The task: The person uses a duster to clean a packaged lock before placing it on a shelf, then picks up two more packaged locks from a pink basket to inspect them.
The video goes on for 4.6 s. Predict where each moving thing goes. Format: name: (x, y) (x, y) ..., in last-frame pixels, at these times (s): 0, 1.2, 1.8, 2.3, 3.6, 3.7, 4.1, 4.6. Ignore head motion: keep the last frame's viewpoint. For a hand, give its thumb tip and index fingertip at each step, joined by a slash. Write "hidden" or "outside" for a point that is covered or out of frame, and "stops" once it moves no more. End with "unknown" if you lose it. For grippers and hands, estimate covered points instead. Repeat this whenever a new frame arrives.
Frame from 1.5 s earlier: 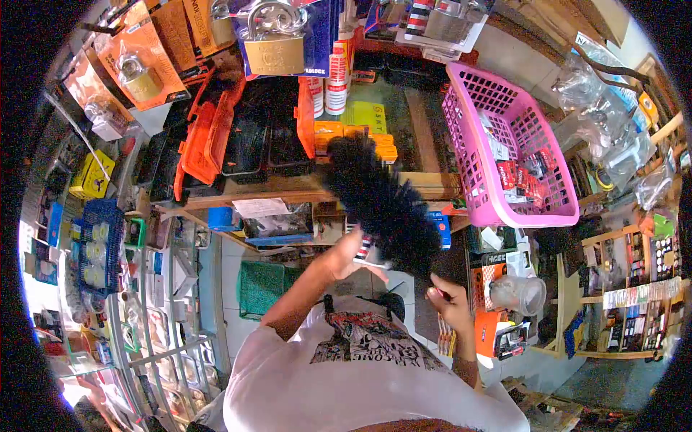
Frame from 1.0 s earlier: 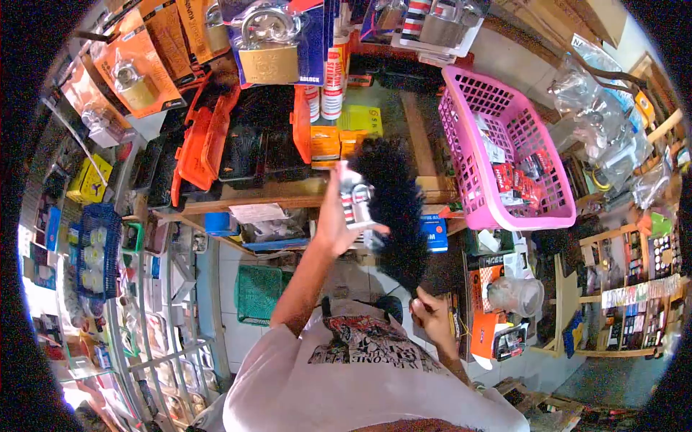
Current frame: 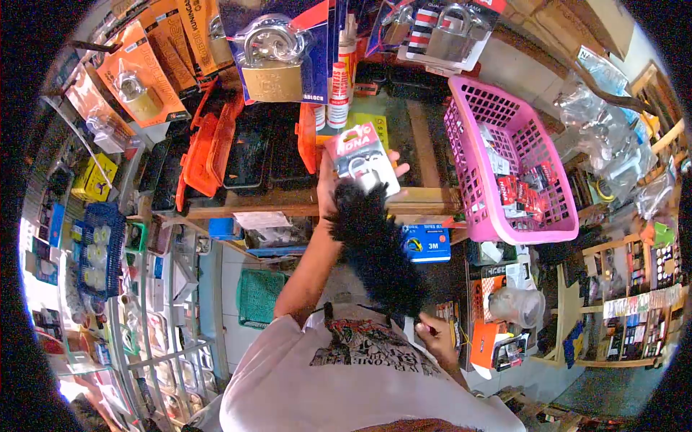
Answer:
black feather duster with pink handle: (381, 257) (409, 225) (401, 222) (407, 230) (389, 257) (392, 250) (379, 244) (383, 238)
large HONA padlock in red pack: (362, 162) (359, 183) (356, 197) (351, 181) (356, 166) (357, 166) (353, 166) (370, 168)
left hand: (319, 150)/(375, 139) (332, 160)/(371, 142) (331, 166)/(364, 149) (332, 159)/(370, 145) (317, 157)/(372, 146) (316, 160)/(369, 146) (315, 167)/(373, 150) (347, 174)/(389, 160)
right hand: (417, 326)/(420, 315) (433, 314)/(436, 302) (434, 311)/(438, 298) (431, 316)/(431, 305) (435, 322)/(437, 312) (430, 323)/(433, 311) (421, 323)/(425, 310) (426, 321)/(430, 306)

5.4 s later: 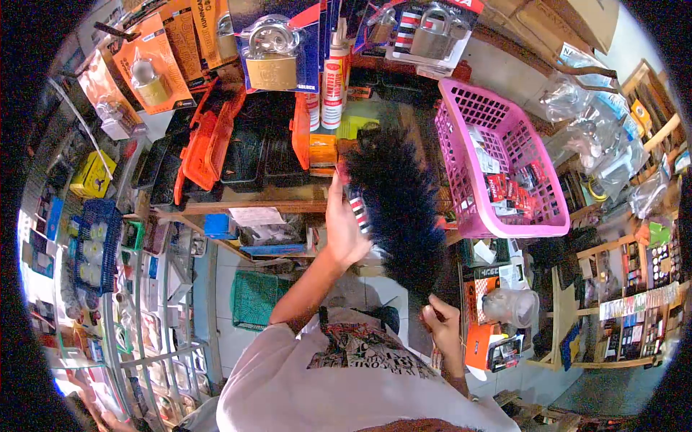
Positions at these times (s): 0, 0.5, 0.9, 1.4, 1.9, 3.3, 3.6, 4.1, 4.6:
black feather duster with pink handle: (400, 216) (408, 218) (411, 224) (400, 244) (390, 248) (373, 230) (380, 224) (397, 216) (414, 215)
large HONA padlock in red pack: (357, 205) (365, 202) (366, 202) (348, 166) (352, 160) (372, 169) (365, 178) (350, 195) (371, 204)
left hand: (338, 171)/(372, 159) (347, 169)/(371, 172) (344, 177)/(368, 183) (310, 154)/(360, 137) (311, 153)/(370, 142) (351, 175)/(385, 167) (333, 173)/(373, 163) (333, 168)/(373, 162) (355, 186)/(382, 183)
right hand: (424, 309)/(424, 301) (421, 302)/(426, 290) (419, 304)/(423, 295) (418, 318)/(425, 310) (417, 319)/(423, 315) (416, 309)/(419, 298) (417, 304)/(419, 293) (415, 308)/(409, 300) (429, 308)/(429, 320)

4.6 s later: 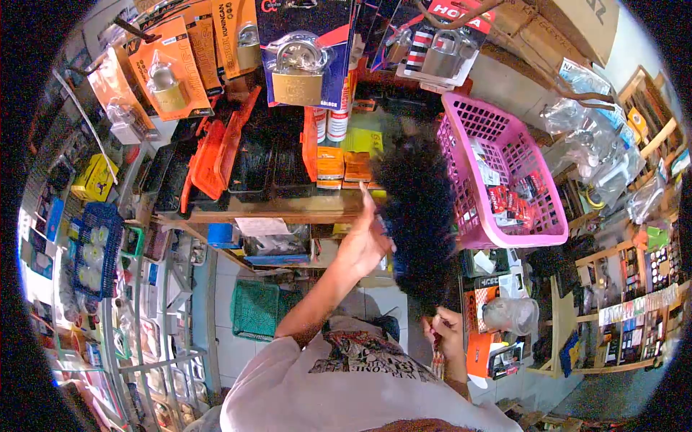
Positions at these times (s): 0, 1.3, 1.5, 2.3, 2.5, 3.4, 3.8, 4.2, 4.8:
black feather duster with pink handle: (419, 227) (376, 254) (373, 250) (382, 243) (382, 241) (421, 174) (428, 167) stops
large HONA padlock in red pack: (378, 216) (377, 201) (379, 202) (380, 185) (371, 191) (340, 212) (368, 210) (413, 208) (520, 133)
left hand: (363, 198)/(389, 196) (354, 202)/(367, 180) (348, 199)/(378, 183) (329, 194)/(370, 175) (346, 192)/(375, 173) (304, 191)/(342, 177) (339, 189)/(371, 178) (435, 239)/(414, 179) (549, 264)/(607, 178)
right hand: (433, 317)/(433, 328) (418, 331)/(419, 318) (419, 327)/(420, 316) (423, 321)/(424, 314) (418, 323)/(419, 310) (418, 244)/(434, 217) (388, 274)/(402, 231) (407, 248)/(416, 222) (566, 241)/(532, 170)

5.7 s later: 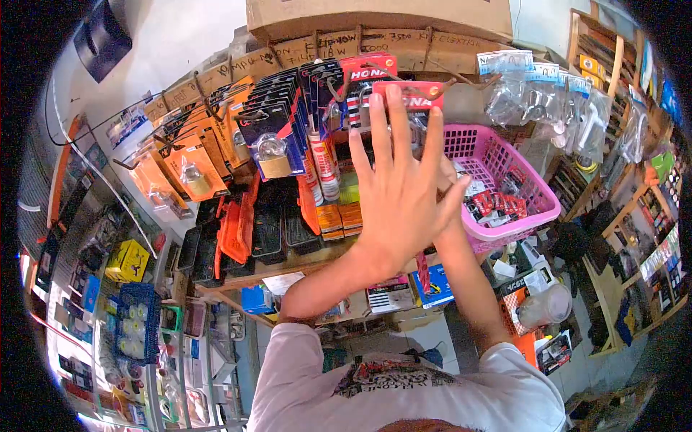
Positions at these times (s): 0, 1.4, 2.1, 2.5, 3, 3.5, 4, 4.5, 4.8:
black feather duster with pink handle: (410, 199) (410, 199) (410, 199) (410, 199) (410, 199) (410, 199) (410, 199) (412, 201) (415, 217)
large HONA padlock in red pack: (409, 121) (374, 97) stops
small HONA padlock in red pack: hidden hidden hidden (507, 173) (504, 201) (416, 323) (387, 317) (370, 295) (351, 290)
left hand: (460, 179)/(433, 112) (443, 309)/(449, 257) unknown
right hand: (442, 133)/(404, 121) (513, 182)/(510, 176) (513, 178)/(516, 171) (517, 168)/(520, 163) (514, 203)/(516, 207) (417, 315)/(428, 313) (435, 271)/(445, 248) (431, 238)/(413, 243) (437, 287)/(422, 291)

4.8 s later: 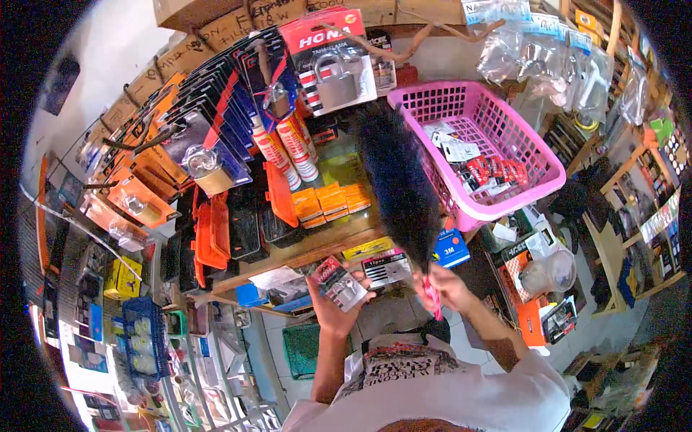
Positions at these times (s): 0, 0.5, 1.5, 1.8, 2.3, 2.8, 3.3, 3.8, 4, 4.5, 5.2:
black feather duster with pink handle: (402, 194) (366, 290) (363, 278) (355, 304) (365, 307) (413, 293) (443, 287) (467, 284) (482, 295) (473, 285) (470, 289)
small HONA padlock in red pack: (339, 284) (331, 283) (315, 282) (315, 263) (319, 265) (347, 254) (391, 247) (418, 251) (428, 262) (436, 251) (430, 259)
left hand: (306, 277)/(344, 264) (299, 265)/(324, 244) (280, 273)/(317, 249) (293, 272)/(317, 252) (291, 274)/(312, 251) (314, 261)/(338, 233) (364, 245)/(384, 225) (399, 254)/(414, 231) (403, 264)/(419, 239) (405, 258)/(429, 232) (403, 264)/(429, 238)
right hand: (433, 273)/(417, 277) (423, 323)/(432, 328) (432, 318)/(442, 327) (434, 323)/(443, 329) (435, 318)/(443, 325) (470, 300)/(477, 305) (486, 300)/(489, 307) (502, 302)/(500, 303) (511, 302)/(509, 304) (508, 295)/(506, 295) (513, 295)/(518, 300)

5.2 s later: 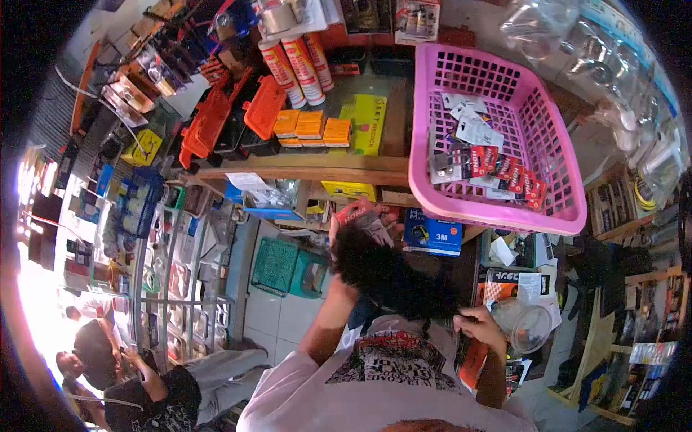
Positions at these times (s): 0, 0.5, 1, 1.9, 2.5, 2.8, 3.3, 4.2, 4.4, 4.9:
black feather duster with pink handle: (397, 281) (384, 274) (396, 276) (424, 271) (390, 264) (407, 254) (400, 262) (387, 260) (376, 272) (415, 232)
small HONA padlock in red pack: (364, 224) (348, 218) (364, 225) (351, 216) (350, 206) (361, 239) (343, 227) (381, 214) (381, 222) hidden
left hand: (334, 214)/(375, 202) (316, 213)/(354, 199) (333, 214)/(375, 204) (349, 215)/(371, 209) (334, 219)/(362, 199) (338, 220)/(366, 200) (339, 219)/(364, 201) (338, 209)/(371, 193) (334, 207)/(374, 192) (352, 166)/(413, 152)
right hand: (455, 319)/(457, 328) (444, 313)/(448, 323) (454, 318)/(457, 329) (461, 332)/(462, 338) (432, 321)/(437, 328) (435, 320)/(440, 328) (436, 332)/(436, 317) (437, 336)/(437, 307) (438, 341)/(438, 311) (451, 333)/(457, 309)

